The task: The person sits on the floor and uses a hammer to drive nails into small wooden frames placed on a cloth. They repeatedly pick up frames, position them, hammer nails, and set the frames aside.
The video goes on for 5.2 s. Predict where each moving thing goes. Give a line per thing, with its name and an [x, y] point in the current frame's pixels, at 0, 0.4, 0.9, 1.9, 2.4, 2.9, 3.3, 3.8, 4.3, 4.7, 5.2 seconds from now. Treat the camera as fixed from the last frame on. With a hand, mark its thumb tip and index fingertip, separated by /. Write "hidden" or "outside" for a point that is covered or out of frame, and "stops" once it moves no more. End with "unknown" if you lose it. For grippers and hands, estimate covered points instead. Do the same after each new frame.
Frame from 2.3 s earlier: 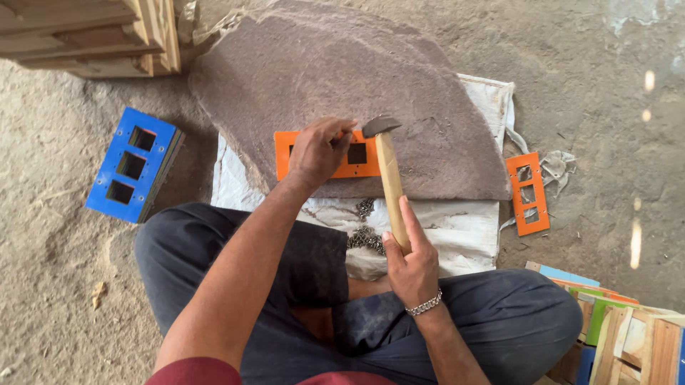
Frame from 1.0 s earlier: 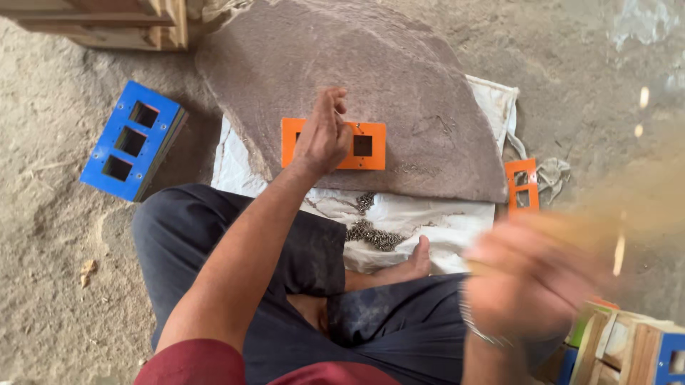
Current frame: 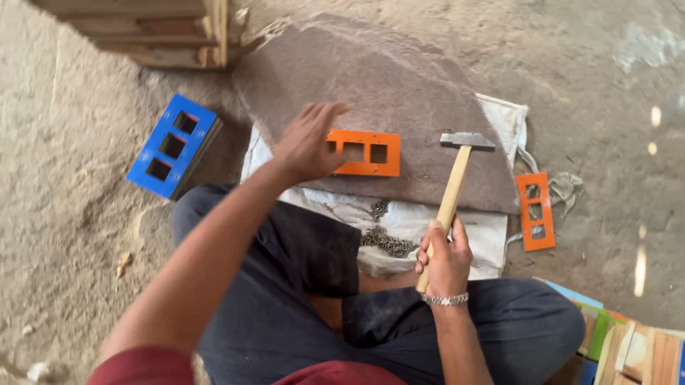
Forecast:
wooden-handled hammer: [454, 190] [446, 196] [442, 197] [443, 196] [444, 196] [394, 176] [382, 164] [374, 164] [628, 209] [393, 153] [422, 173]
wooden box frame with orange faceplate: [352, 153] [366, 150] stops
left hand: [341, 157]/[342, 109] [324, 171]/[340, 114] [374, 241]/[378, 229] [339, 134]/[341, 131] [343, 130]/[343, 126] [344, 133]/[346, 129] [344, 129]/[337, 101] [345, 130]/[332, 100] [328, 125]/[319, 97] [329, 125]/[313, 93] [350, 142]/[346, 102]
right hand: [432, 225]/[435, 215] [435, 214]/[432, 218] [432, 213]/[429, 216] [431, 213]/[429, 215] [427, 220]/[427, 212] [391, 232]/[415, 199] [381, 219]/[398, 186] [378, 215]/[393, 181] [482, 221]/[519, 206] [388, 205]/[410, 182] [410, 226]/[429, 202]

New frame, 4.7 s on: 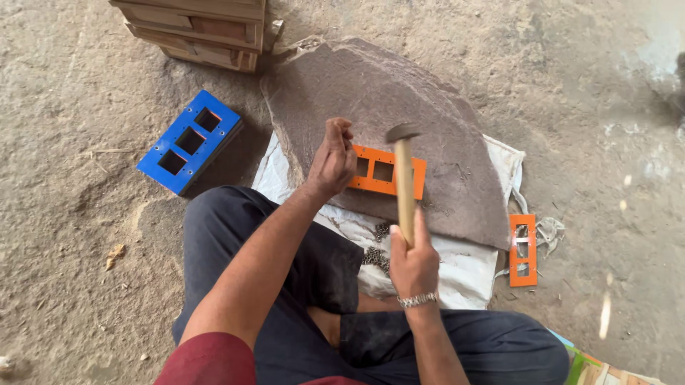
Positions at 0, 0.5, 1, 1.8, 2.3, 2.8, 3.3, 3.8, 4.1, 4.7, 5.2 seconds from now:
wooden-handled hammer: [405, 180] [427, 202] [443, 225] [430, 227] [416, 223] [420, 226] [420, 227] [426, 221] [417, 209] [406, 199] [409, 199]
wooden box frame with orange faceplate: [382, 171] [382, 171] [360, 161] [364, 173] stops
left hand: [346, 144]/[339, 113] [363, 163]/[366, 126] [374, 214]/[346, 166] [365, 199]/[372, 152] [369, 265]/[367, 260] [374, 247]/[380, 244] [371, 154]/[372, 150] [377, 161]/[380, 157] [379, 161]/[382, 158] [378, 159]/[382, 135] [378, 159]/[378, 131]
right hand: [394, 229]/[416, 210] [411, 251]/[430, 230] [424, 253]/[426, 242] [414, 250]/[415, 238] [403, 252]/[408, 235] [406, 251]/[409, 236] [406, 254]/[411, 237] [408, 255]/[417, 238] [404, 255]/[428, 233] [397, 245]/[420, 220] [400, 244]/[424, 218]

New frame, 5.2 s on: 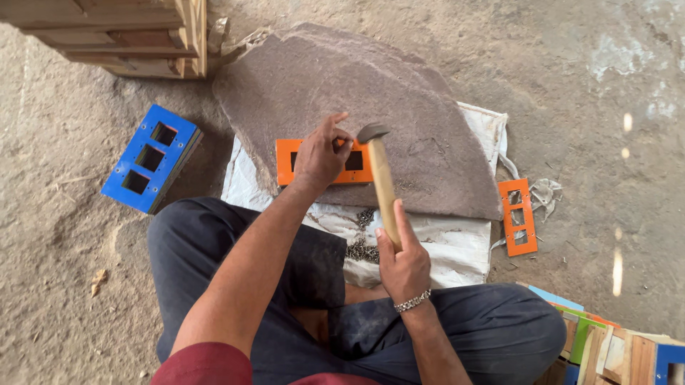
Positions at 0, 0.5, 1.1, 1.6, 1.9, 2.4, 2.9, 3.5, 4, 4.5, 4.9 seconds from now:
wooden-handled hammer: [382, 181] [387, 176] [634, 324] [394, 175] [428, 186] [422, 207] [419, 203] [421, 208] [420, 204] [368, 192] [346, 176]
left hand: [349, 144]/[343, 115] [348, 143]/[341, 113] [336, 139]/[333, 113] [337, 138]/[335, 120] [343, 142]/[343, 124] [358, 244]/[361, 243] [357, 244]/[360, 236] [338, 172]/[341, 168] [303, 138]/[306, 132] [307, 140]/[312, 139] [306, 140]/[296, 114]
right hand: [379, 228]/[401, 198] [380, 228]/[402, 198] [507, 274]/[583, 267] [385, 222]/[410, 199] [407, 234]/[417, 220] [407, 226]/[406, 229] [405, 224]/[404, 228] [405, 228]/[406, 233] [403, 232]/[404, 232] [366, 244]/[391, 209] [349, 227]/[364, 191]

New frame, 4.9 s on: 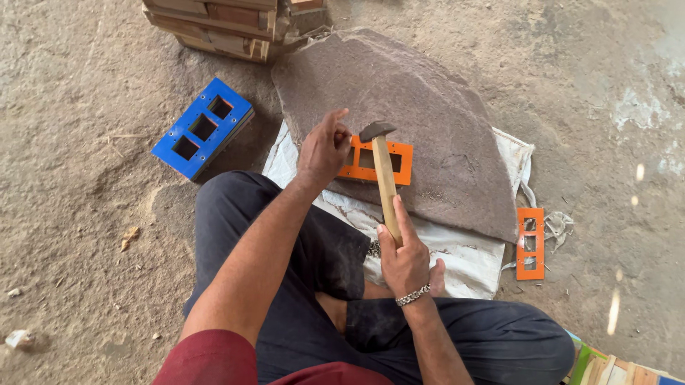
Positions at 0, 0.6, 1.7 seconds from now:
wooden-handled hammer: [384, 178] [383, 173] [383, 163]
left hand: [347, 138]/[344, 112] [347, 138]/[336, 109] [334, 130]/[328, 107]

